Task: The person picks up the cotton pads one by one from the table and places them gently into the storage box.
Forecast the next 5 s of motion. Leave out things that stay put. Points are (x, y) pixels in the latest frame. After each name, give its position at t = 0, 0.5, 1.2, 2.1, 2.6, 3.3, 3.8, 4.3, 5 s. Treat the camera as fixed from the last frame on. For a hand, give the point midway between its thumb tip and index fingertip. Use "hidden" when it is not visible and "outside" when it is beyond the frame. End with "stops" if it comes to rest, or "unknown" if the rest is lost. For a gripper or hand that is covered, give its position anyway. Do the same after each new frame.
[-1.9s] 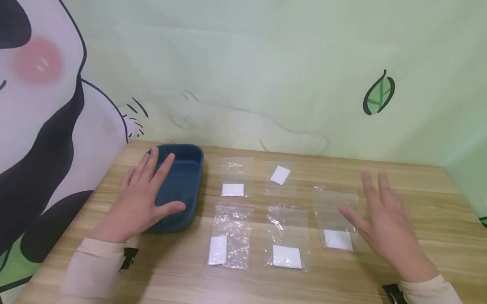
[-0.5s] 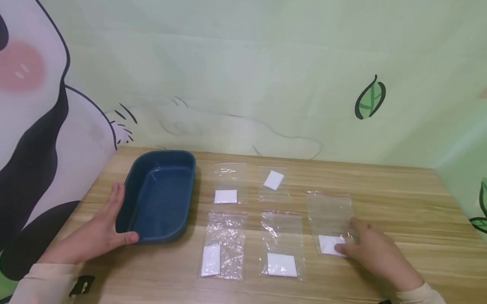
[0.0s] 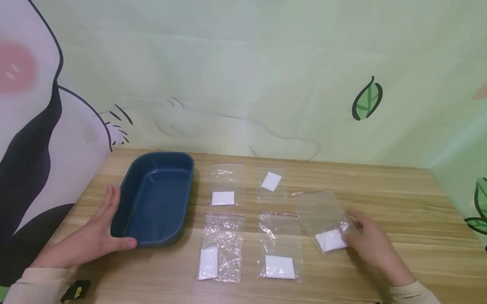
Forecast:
clear zip bag with white cotton pad: (323, 222) (320, 222) (328, 207) (314, 193) (296, 185) (276, 178) (258, 171) (235, 167) (199, 172)
right hand: (334, 217) (326, 224) (332, 209) (321, 197) (304, 190) (286, 182) (268, 174) (244, 172) (209, 176)

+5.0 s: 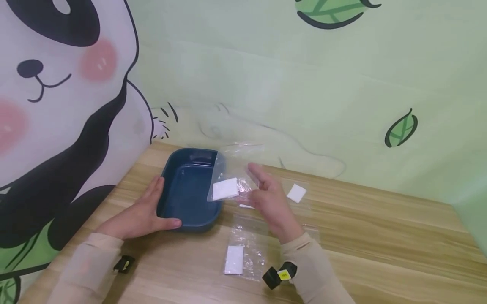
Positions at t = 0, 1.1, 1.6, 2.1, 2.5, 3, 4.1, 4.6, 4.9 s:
clear zip bag with white cotton pad: (235, 173) (192, 186) (188, 188) (190, 192) stops
right hand: (245, 178) (197, 186) (192, 185) (201, 178) (219, 174) (282, 185) (305, 234) (307, 226) (305, 220)

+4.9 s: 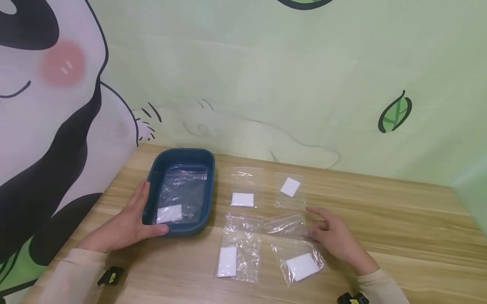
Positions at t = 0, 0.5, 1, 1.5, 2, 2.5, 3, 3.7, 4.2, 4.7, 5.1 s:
clear zip bag with white cotton pad: (294, 248) (282, 255) (295, 237) (291, 236) (291, 231) (290, 226) (273, 212) (238, 199) (215, 193) (202, 188) (193, 188)
right hand: (300, 214) (287, 235) (297, 213) (289, 227) (290, 220) (289, 215) (274, 200) (243, 187) (223, 180) (211, 174) (203, 176)

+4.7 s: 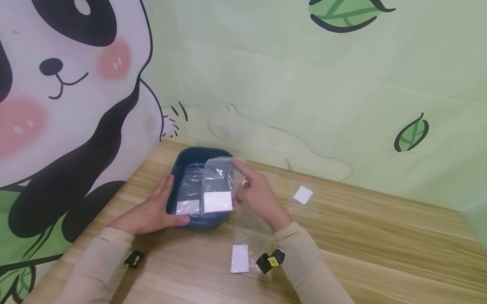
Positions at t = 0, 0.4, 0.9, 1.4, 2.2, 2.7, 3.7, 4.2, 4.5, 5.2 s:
clear zip bag with white cotton pad: (224, 185) (214, 184) (200, 188) (195, 190) (195, 191) (195, 191) (198, 195) stops
clear zip bag with white cotton pad: (251, 246) (251, 246) (251, 246) (251, 246) (251, 246) (251, 246) (251, 246) (250, 246) (253, 249) (261, 233)
right hand: (232, 173) (223, 175) (208, 178) (204, 178) (201, 180) (206, 174) (260, 211) (262, 223) (262, 227) (263, 214)

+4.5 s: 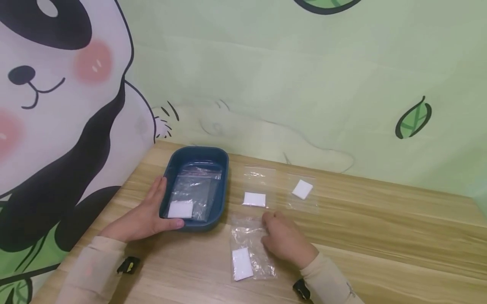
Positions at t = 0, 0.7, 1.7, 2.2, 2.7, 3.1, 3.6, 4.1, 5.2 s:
clear zip bag with white cotton pad: (252, 247) (259, 231) (255, 215) (250, 193) (235, 180) (215, 178) (193, 184) (189, 195) (189, 195)
right hand: (260, 225) (260, 212) (255, 207) (248, 187) (233, 174) (215, 172) (191, 177) (189, 186) (197, 181)

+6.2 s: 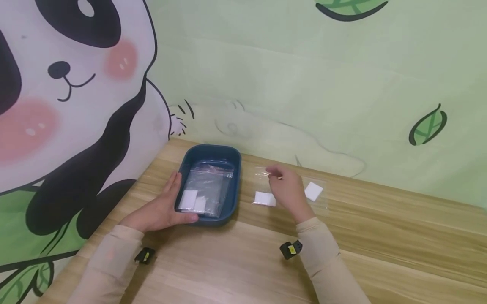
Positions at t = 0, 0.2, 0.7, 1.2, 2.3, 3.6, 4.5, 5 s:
small clear zip bag with white cotton pad: (268, 187) (268, 187) (270, 188) (265, 186) (267, 182) (226, 177) (200, 189) (198, 192)
right hand: (264, 171) (276, 178) (275, 186) (269, 185) (268, 184) (232, 174) (207, 183) (204, 185)

